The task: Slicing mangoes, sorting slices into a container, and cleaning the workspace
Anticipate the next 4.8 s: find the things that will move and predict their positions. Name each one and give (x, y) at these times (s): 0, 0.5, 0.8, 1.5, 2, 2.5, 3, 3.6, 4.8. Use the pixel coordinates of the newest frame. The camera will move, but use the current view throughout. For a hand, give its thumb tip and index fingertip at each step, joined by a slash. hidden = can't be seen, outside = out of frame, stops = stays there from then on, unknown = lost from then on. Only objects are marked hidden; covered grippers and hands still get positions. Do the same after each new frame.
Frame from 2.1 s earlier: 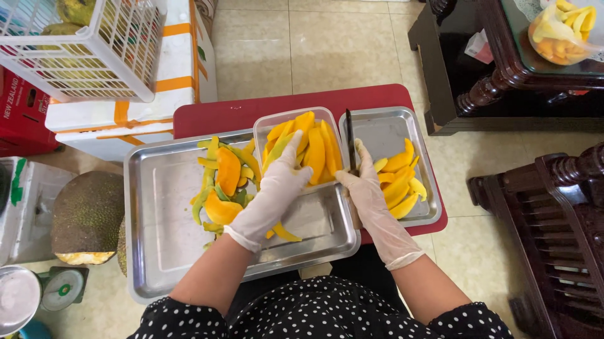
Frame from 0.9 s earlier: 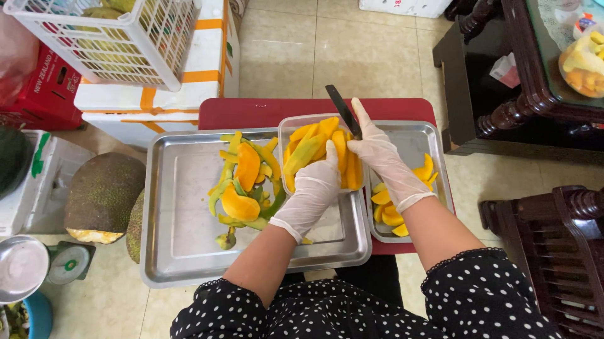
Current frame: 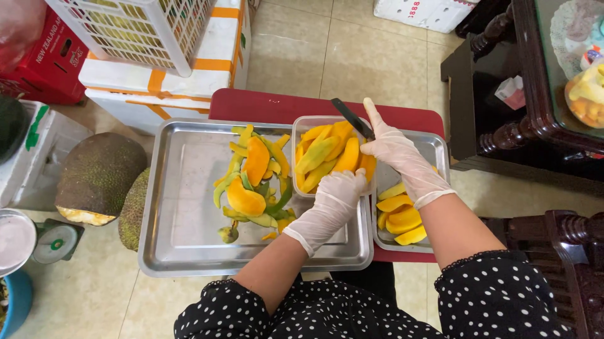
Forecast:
knife with wooden handle: (361, 126) (357, 129) (362, 121) (368, 130) (406, 137) (408, 199) (372, 240) (372, 246) (447, 212)
left hand: (351, 179)/(357, 177) (356, 184)/(368, 167) (358, 182)/(368, 162) (341, 183)/(349, 150) (283, 129)/(280, 143) (229, 203)/(227, 201) (237, 222)/(230, 195) (298, 238)/(300, 232) (280, 232)/(286, 209)
right hand: (363, 149)/(366, 102) (363, 152)/(363, 104) (364, 145)/(375, 102) (356, 145)/(373, 118) (391, 140)/(420, 110) (398, 205)/(429, 183) (378, 267)/(395, 217) (385, 275)/(385, 228) (440, 225)/(472, 206)

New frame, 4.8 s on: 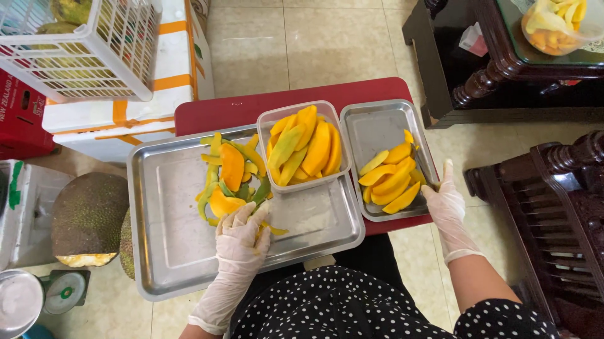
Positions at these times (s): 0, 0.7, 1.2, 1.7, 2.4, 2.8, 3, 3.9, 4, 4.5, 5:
knife with wooden handle: (427, 173) (413, 158) (413, 158) (413, 158) (413, 158) (413, 158) (413, 158) (413, 158) (413, 158) (413, 158) hidden
clear plastic container of mango slices: (303, 146) (303, 146) (304, 141) (303, 141) (304, 148) (308, 148) (323, 137) (328, 109) (321, 111) (302, 117) (296, 115)
large steel tray: (245, 209) (245, 209) (245, 209) (245, 209) (252, 206) (257, 208) (259, 208) (185, 258) (169, 264) (146, 245) (159, 247)
bunch of mango peels: (232, 184) (232, 188) (230, 179) (228, 163) (228, 183) (229, 187) (229, 186) (151, 245) (137, 254) (84, 251) (88, 282)
large orange mango slice: (317, 149) (317, 149) (317, 149) (317, 146) (321, 153) (326, 156) (345, 148) (349, 120) (342, 122) (324, 127) (324, 118)
left hand: (267, 231)/(268, 208) (271, 220)/(269, 225) (249, 219)/(248, 213) (230, 188)/(232, 177) (147, 234)/(127, 232) (146, 238)/(142, 233) (148, 243)/(142, 239) outside outside outside outside
right hand: (423, 187)/(449, 162) (384, 169)/(388, 157) (343, 154)/(346, 144) (339, 157)/(338, 146) (339, 170)/(338, 159) (341, 174)/(341, 167) (353, 168)/(355, 154) (356, 140)/(362, 139) (348, 138)/(347, 140) (327, 147)/(324, 149) (235, 149)/(233, 135)

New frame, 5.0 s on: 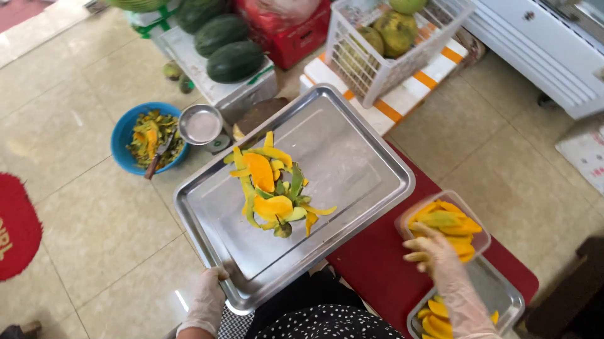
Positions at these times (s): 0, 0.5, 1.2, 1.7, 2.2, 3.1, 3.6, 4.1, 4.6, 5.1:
large steel tray: (293, 196) (211, 191) (131, 167) (136, 140) (117, 128) (62, 98) (75, 97) (7, 66) outside outside
bunch of mango peels: (271, 188) (186, 185) (103, 162) (107, 134) (91, 129) (15, 113) (20, 100) outside outside outside
left hand: (226, 277)/(224, 265) (204, 274)/(201, 271) (149, 213)/(149, 217) (111, 169)/(116, 169) (94, 154)/(106, 160) (4, 135)/outside (9, 146)/(7, 137) outside outside outside
right hand: (414, 241)/(415, 226) (221, 250)/(236, 228) (153, 195)/(157, 190) (148, 142)/(153, 139) (93, 109)/(107, 112) (35, 56)/(45, 59) (65, 56)/(83, 53) outside outside outside

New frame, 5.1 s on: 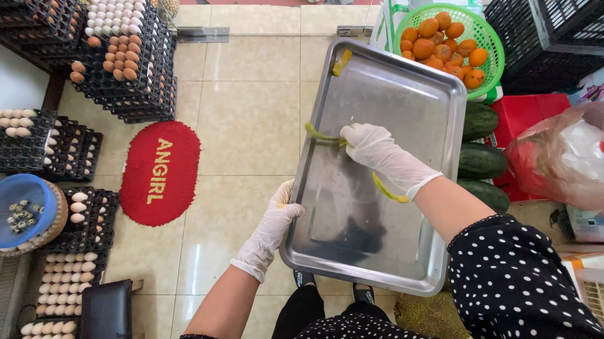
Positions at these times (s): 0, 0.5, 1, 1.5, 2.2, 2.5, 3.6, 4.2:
large steel tray: (376, 168) (380, 182) (371, 182) (343, 154) (342, 161) (344, 164) (249, 169) (287, 175)
bunch of mango peels: (340, 141) (367, 80) (359, 79) (358, 156) (344, 141) (321, 137) (343, 194) (343, 194)
left hand: (304, 211)/(306, 182) (306, 239)/(311, 206) (305, 248)/(312, 213) (278, 216)/(276, 188) (278, 219)/(275, 191) (281, 223)/(279, 193) (217, 224)/(212, 191) (240, 221)/(236, 194)
right hand: (350, 148)/(350, 139) (361, 74)/(370, 74) (361, 95)/(365, 72) (366, 162)/(354, 152) (344, 154)/(340, 138) (328, 148)/(323, 136) (355, 153)/(358, 152) (373, 176)/(381, 173)

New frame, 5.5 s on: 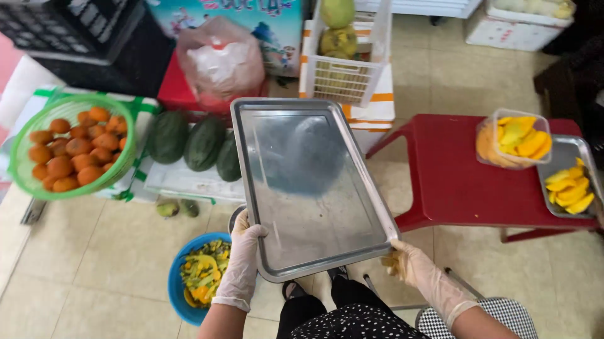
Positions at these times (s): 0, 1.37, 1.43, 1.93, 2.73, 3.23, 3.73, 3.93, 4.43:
large steel tray: (310, 186) (440, 169) (439, 168) (441, 168) (440, 162) stops
left hand: (264, 233)/(260, 212) (406, 195)/(398, 180) (405, 196)/(397, 181) (409, 202)/(402, 190) (519, 131)/(513, 130) (504, 130)/(499, 132) (508, 114)/(502, 122) (517, 135)/(509, 139) (496, 125)/(489, 130)
right hand: (391, 241)/(385, 244) (461, 223)/(462, 228) (459, 222)/(460, 227) (466, 229)/(466, 232) (565, 144)/(506, 133) outside/(520, 112) outside/(540, 102) outside/(546, 95) outside/(558, 102)

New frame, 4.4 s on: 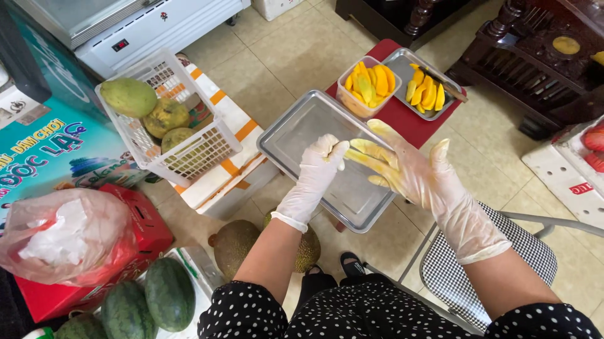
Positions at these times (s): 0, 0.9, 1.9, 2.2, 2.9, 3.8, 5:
left hand: (345, 144)/(344, 152) (341, 143)/(341, 145) (363, 139)/(364, 144) (343, 135)/(337, 138) (404, 174)/(391, 172) (357, 161)/(353, 162) (354, 165)/(348, 167)
right hand: (454, 139)/(370, 123) (478, 130)/(392, 110) (352, 141)/(352, 121) (343, 151)/(339, 145) (369, 113)/(354, 121) (354, 141)/(348, 149) (356, 186)/(361, 193)

